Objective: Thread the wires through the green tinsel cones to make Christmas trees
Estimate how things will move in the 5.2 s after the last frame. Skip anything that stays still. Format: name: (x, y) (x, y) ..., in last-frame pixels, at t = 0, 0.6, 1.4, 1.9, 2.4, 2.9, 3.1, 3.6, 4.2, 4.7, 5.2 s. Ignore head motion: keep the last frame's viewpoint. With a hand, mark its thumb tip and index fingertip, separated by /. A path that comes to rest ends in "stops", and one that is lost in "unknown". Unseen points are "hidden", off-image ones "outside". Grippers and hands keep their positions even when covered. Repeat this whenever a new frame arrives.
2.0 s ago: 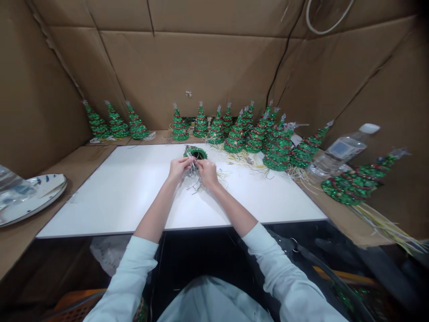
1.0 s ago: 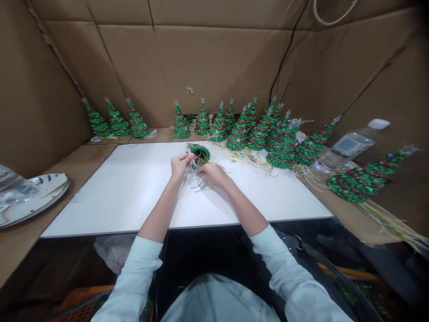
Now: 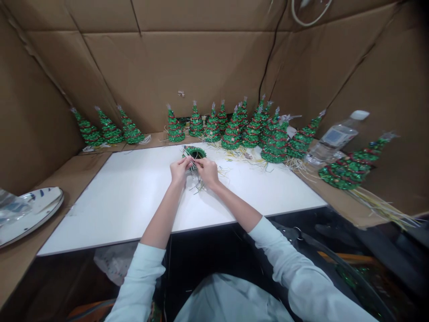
left hand: (193, 157)/(191, 157) (194, 157)/(193, 157) (200, 160)/(199, 160) (201, 161)/(200, 161) stops
right hand: (196, 162)/(193, 161) (198, 165)/(193, 165) (195, 157)/(195, 154) (196, 155)/(196, 157) (197, 155)/(196, 158) (197, 155)/(196, 157) (197, 153)/(197, 156) (197, 151)/(198, 153) (197, 153)/(198, 156) (199, 154)/(199, 157) (200, 155)/(200, 158)

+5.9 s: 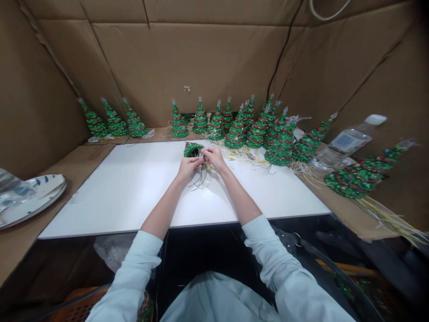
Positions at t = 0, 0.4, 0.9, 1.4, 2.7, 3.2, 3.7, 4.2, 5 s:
left hand: (206, 161)/(205, 160) (202, 158)/(200, 157) (204, 158)/(204, 158) (196, 156)/(202, 155) stops

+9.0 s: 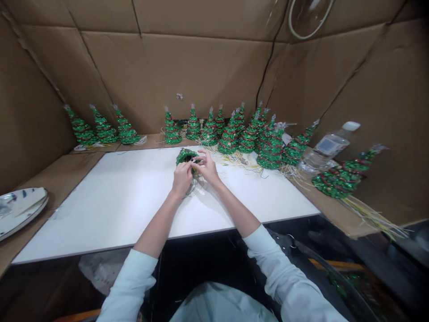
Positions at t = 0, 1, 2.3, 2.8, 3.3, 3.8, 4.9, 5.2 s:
left hand: (190, 166)/(195, 164) (194, 170)/(198, 168) (195, 166)/(193, 172) (196, 168)/(194, 175) (196, 169)/(194, 175) (196, 171)/(194, 177) (195, 168)/(192, 174) (195, 168)/(191, 172)
right hand: (192, 163)/(197, 150) (201, 164)/(200, 164) (197, 165)/(192, 166) (198, 168)/(196, 167) (199, 168)/(196, 168) (199, 170)/(196, 170) (197, 168)/(194, 168) (196, 167)/(192, 167)

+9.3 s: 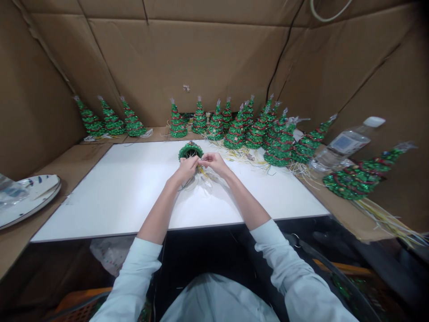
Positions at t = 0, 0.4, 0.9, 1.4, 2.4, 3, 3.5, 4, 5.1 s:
right hand: (197, 164)/(201, 161) (200, 162)/(203, 161) (200, 164)/(202, 161) (199, 164)/(196, 157) (199, 156)/(196, 157) (204, 159)/(203, 161) stops

